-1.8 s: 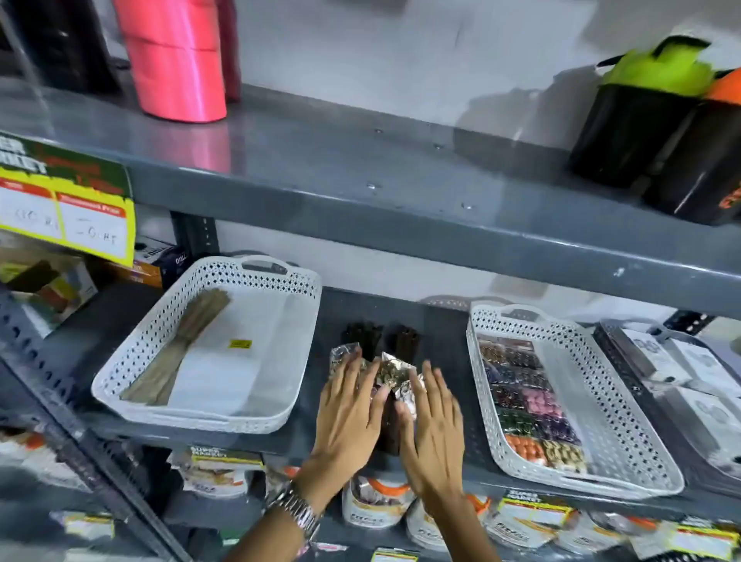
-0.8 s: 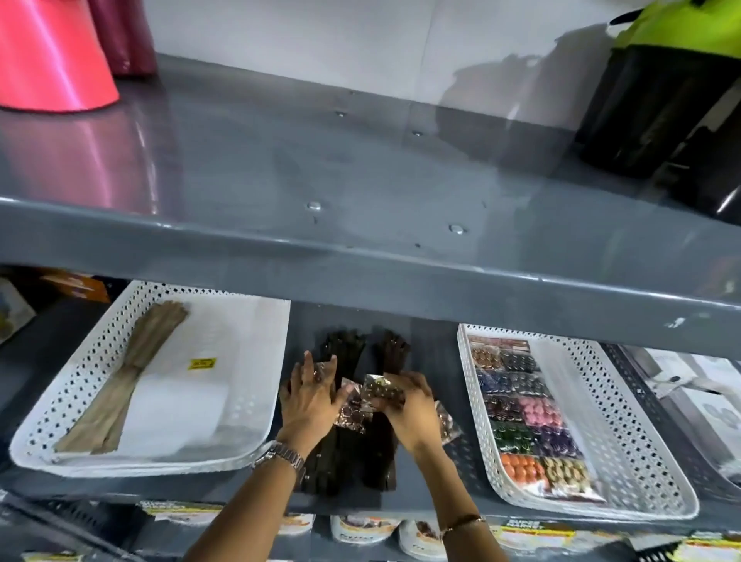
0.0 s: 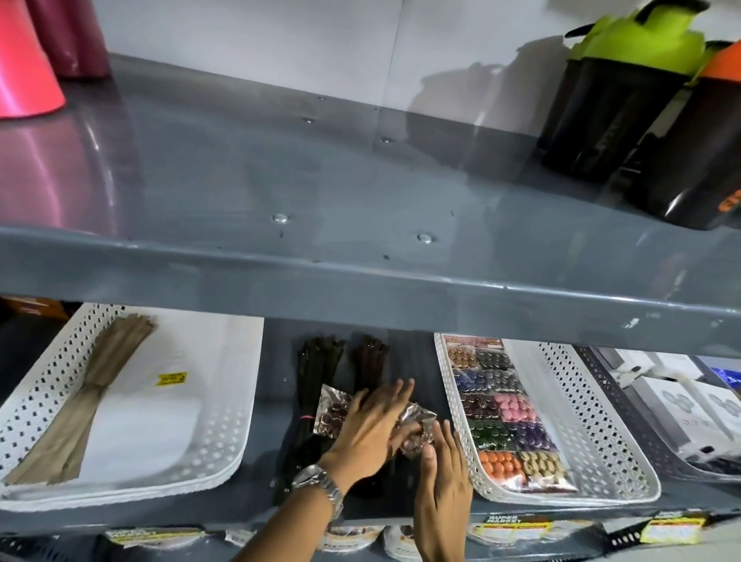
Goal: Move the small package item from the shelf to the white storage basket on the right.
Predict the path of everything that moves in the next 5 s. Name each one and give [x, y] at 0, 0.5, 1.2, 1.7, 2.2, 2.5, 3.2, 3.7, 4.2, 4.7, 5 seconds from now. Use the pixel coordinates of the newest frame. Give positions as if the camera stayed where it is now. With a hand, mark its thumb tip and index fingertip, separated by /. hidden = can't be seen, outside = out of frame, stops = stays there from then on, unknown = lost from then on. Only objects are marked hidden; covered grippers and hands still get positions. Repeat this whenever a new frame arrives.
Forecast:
clear packet of dark brown buttons: [333, 413] [338, 411] [387, 410] [395, 411] [377, 415] [375, 417] [508, 458] [508, 468] stops
clear packet of blue buttons: [417, 424] [399, 413] [406, 399] [417, 402] [406, 402] [401, 406] [388, 417] [388, 417] [440, 395] [561, 474] [569, 479]
bundle of black zippers: [307, 415] [307, 415] [307, 415] [307, 415] [290, 404] stops
bundle of dark brown zippers: [368, 400] [368, 400] [368, 400] [363, 408] [324, 405] stops
left hand: [407, 423]/[408, 374] [353, 438]/[334, 404] [378, 411]/[371, 377] [386, 420]/[383, 384] [351, 406]/[340, 378] [350, 410]/[332, 391] [357, 418]/[334, 393] [351, 424]/[328, 427] [349, 426]/[329, 422] [369, 446]/[348, 434] [374, 454]/[353, 452]
right hand: [428, 444]/[434, 417] [387, 442]/[400, 406] [398, 421]/[396, 390] [400, 431]/[411, 401] [387, 421]/[397, 396] [367, 402]/[373, 374] [503, 458]/[509, 445] [401, 411]/[406, 387] [444, 392]/[447, 379] [551, 455]/[551, 437] [401, 418]/[397, 393]

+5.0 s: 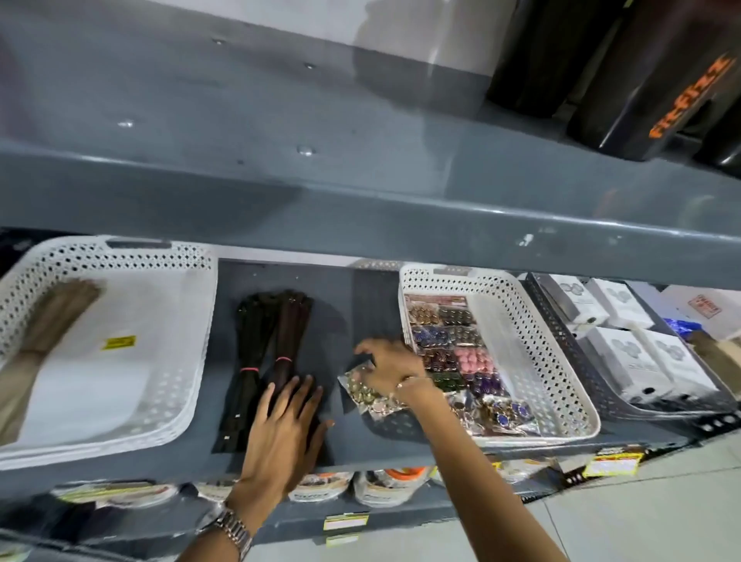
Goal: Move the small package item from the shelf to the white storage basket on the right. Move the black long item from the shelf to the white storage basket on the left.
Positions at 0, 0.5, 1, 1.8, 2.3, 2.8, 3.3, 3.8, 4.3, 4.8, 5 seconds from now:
clear packet of gold buttons: [359, 386] [383, 337] [439, 375] stops
clear packet of pale pink buttons: [384, 404] [384, 404] [384, 404] [369, 393] [489, 380] [482, 381] stops
bundle of black zippers: [248, 370] [248, 370] [248, 370] [248, 370] [248, 370] [248, 370] [253, 359] [255, 364] [236, 341] [98, 347] [104, 363]
bundle of dark brown zippers: [284, 360] [284, 360] [284, 360] [284, 360] [284, 360] [284, 360] [284, 360] [285, 366] [299, 374] [115, 330] [143, 359]
left hand: [325, 406]/[310, 406] [326, 409]/[310, 405] [328, 409]/[309, 403] [326, 407]/[309, 404] [328, 411]/[308, 406] [328, 411]/[311, 404] [265, 337]/[261, 324] [258, 367]/[231, 351] [232, 305]/[233, 295] [83, 319]/[84, 298] [74, 360]/[79, 345]
right hand: [356, 371]/[354, 349] [396, 333]/[407, 322] [445, 370]/[454, 357] [371, 388]/[363, 374] [488, 366]/[479, 362] [493, 396]/[492, 405] [375, 335]/[387, 335] [277, 360]/[291, 357] [298, 357]/[298, 353] [122, 304]/[136, 283] [145, 334]/[139, 327]

